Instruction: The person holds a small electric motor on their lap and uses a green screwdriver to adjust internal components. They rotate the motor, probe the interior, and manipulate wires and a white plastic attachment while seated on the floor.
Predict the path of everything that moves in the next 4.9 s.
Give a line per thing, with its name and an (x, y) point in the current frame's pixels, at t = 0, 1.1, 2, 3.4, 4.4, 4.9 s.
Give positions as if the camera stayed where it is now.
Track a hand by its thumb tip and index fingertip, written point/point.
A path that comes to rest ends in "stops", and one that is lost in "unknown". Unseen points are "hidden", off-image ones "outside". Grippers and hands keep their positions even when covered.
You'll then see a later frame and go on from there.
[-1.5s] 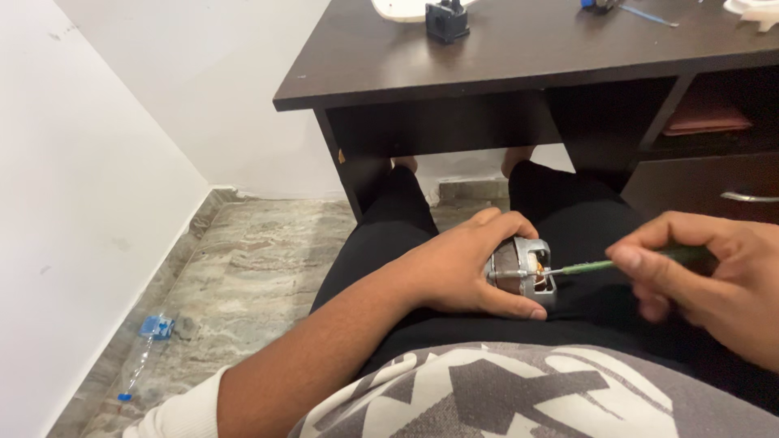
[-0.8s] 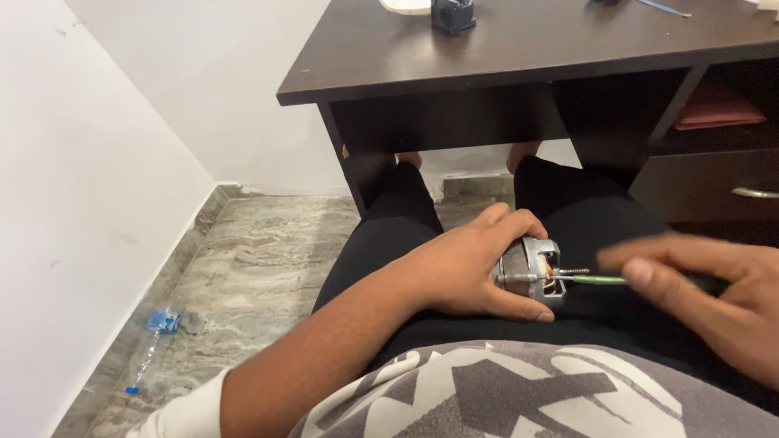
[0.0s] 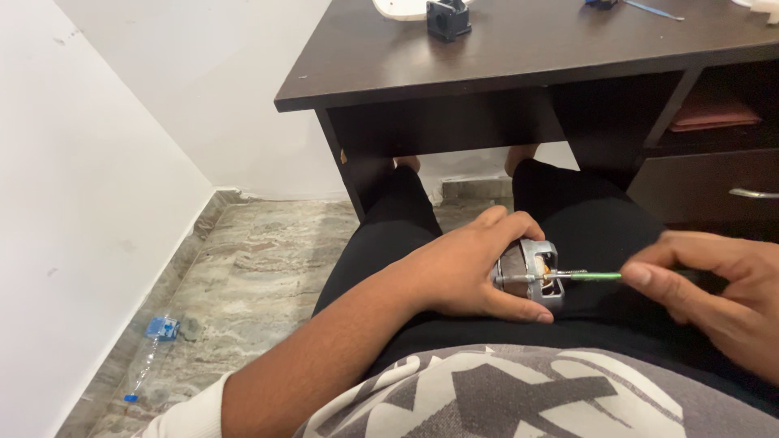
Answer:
right hand: (626, 278)/(630, 288) (624, 274)/(631, 279) (625, 281)/(630, 282) (632, 279)/(625, 291) (629, 257)/(635, 286) (621, 275)/(628, 274)

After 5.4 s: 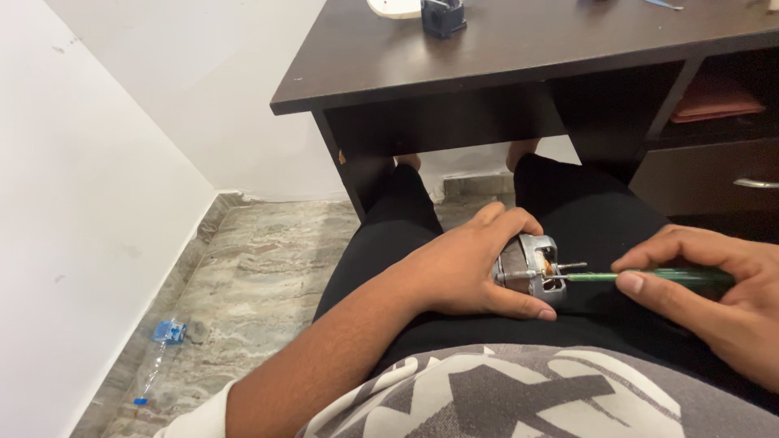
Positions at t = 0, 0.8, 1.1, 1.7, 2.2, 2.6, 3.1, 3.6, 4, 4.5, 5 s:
green screwdriver: (640, 279) (636, 272) (637, 274) (634, 274) (624, 261) (627, 265) (624, 266) (620, 272) (627, 276) stops
left hand: (549, 325)/(535, 239) (546, 325)/(532, 241) (545, 325)/(531, 241) (543, 326)/(533, 241) (543, 326)/(533, 241) (544, 328)/(536, 242) (547, 331)/(541, 243) (539, 328)/(542, 235) (528, 329)/(514, 231) (533, 327)/(515, 233) (534, 329)/(519, 227)
right hand: (620, 279)/(630, 281) (628, 285)/(627, 274) (624, 287)/(623, 275) (617, 281)/(617, 275) (635, 252)/(637, 268) (633, 272)/(642, 262) (627, 277)/(637, 266) (623, 274)/(632, 292) (622, 278)/(625, 282) (627, 282)/(636, 292) (624, 277)/(639, 290)

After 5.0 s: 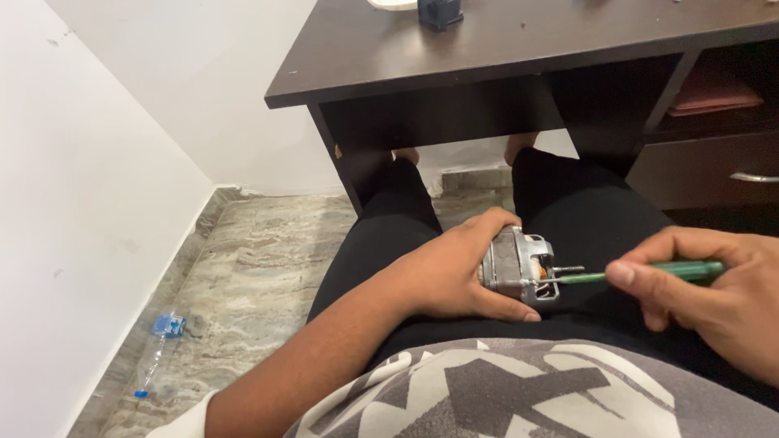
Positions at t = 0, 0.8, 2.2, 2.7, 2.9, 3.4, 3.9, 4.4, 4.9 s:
green screwdriver: (628, 275) (624, 275) (618, 301) (617, 300) (609, 306) (616, 292) (617, 305) (615, 294) (615, 296)
right hand: (621, 273)/(636, 287) (611, 277)/(614, 273) (591, 312)/(591, 291) (594, 308)/(600, 302) (600, 300)/(607, 325) (588, 303)/(595, 299) (602, 312)/(611, 296) (608, 277)/(614, 299) (599, 313)/(606, 303)

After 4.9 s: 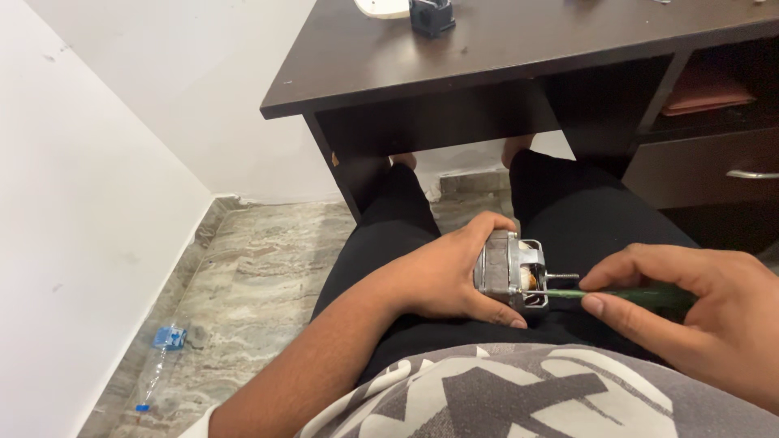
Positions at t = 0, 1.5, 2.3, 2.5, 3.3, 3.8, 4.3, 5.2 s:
right hand: (594, 312)/(601, 303) (591, 318)/(593, 295) (587, 315)/(598, 300) (589, 313)/(598, 309) (583, 299)/(578, 309) (585, 322)/(574, 299) (573, 309)/(592, 303) (596, 315)/(602, 310)

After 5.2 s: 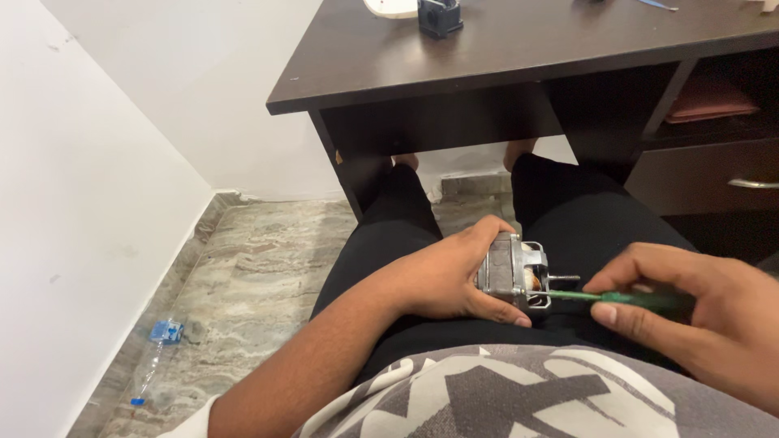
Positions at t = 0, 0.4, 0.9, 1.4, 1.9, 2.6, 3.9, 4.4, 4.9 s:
green screwdriver: (611, 298) (612, 298) (603, 307) (594, 299) (580, 309) (582, 310) (616, 246) (613, 251) (587, 258)
left hand: (525, 332)/(508, 240) (527, 328)/(512, 237) (524, 327)/(510, 236) (518, 329)/(506, 238) (512, 334)/(509, 239) stops
right hand: (598, 315)/(604, 310) (593, 309)/(599, 282) (589, 319)/(590, 306) (585, 322)/(572, 294) (571, 308)/(575, 336) (590, 304)/(591, 340) (599, 248)/(602, 242) (597, 250)/(596, 251) (569, 275)/(568, 247)

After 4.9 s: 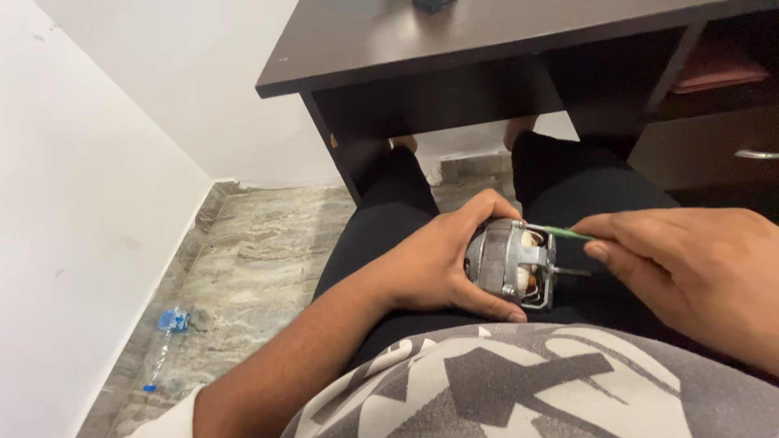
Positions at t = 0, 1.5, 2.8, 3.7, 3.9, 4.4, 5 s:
small grey electric motor with wires and white attachment: (510, 263) (453, 153) (453, 195) (469, 204) (467, 207) (468, 216) (442, 196)
green screwdriver: (596, 240) (593, 116) (559, 163) (587, 131) (578, 141) (570, 158) (613, 140)
left hand: (519, 324)/(515, 226) (373, 105)/(467, 111) (404, 149)/(464, 153) (427, 141)/(486, 159) (425, 142)/(489, 159) (424, 149)/(502, 167) (395, 144)/(457, 151)
right hand: (578, 258)/(576, 229) (601, 154)/(548, 143) (533, 202)/(525, 197) (540, 186)/(541, 175) (533, 191)/(535, 182) (535, 209)/(528, 187) (583, 216)/(568, 163)

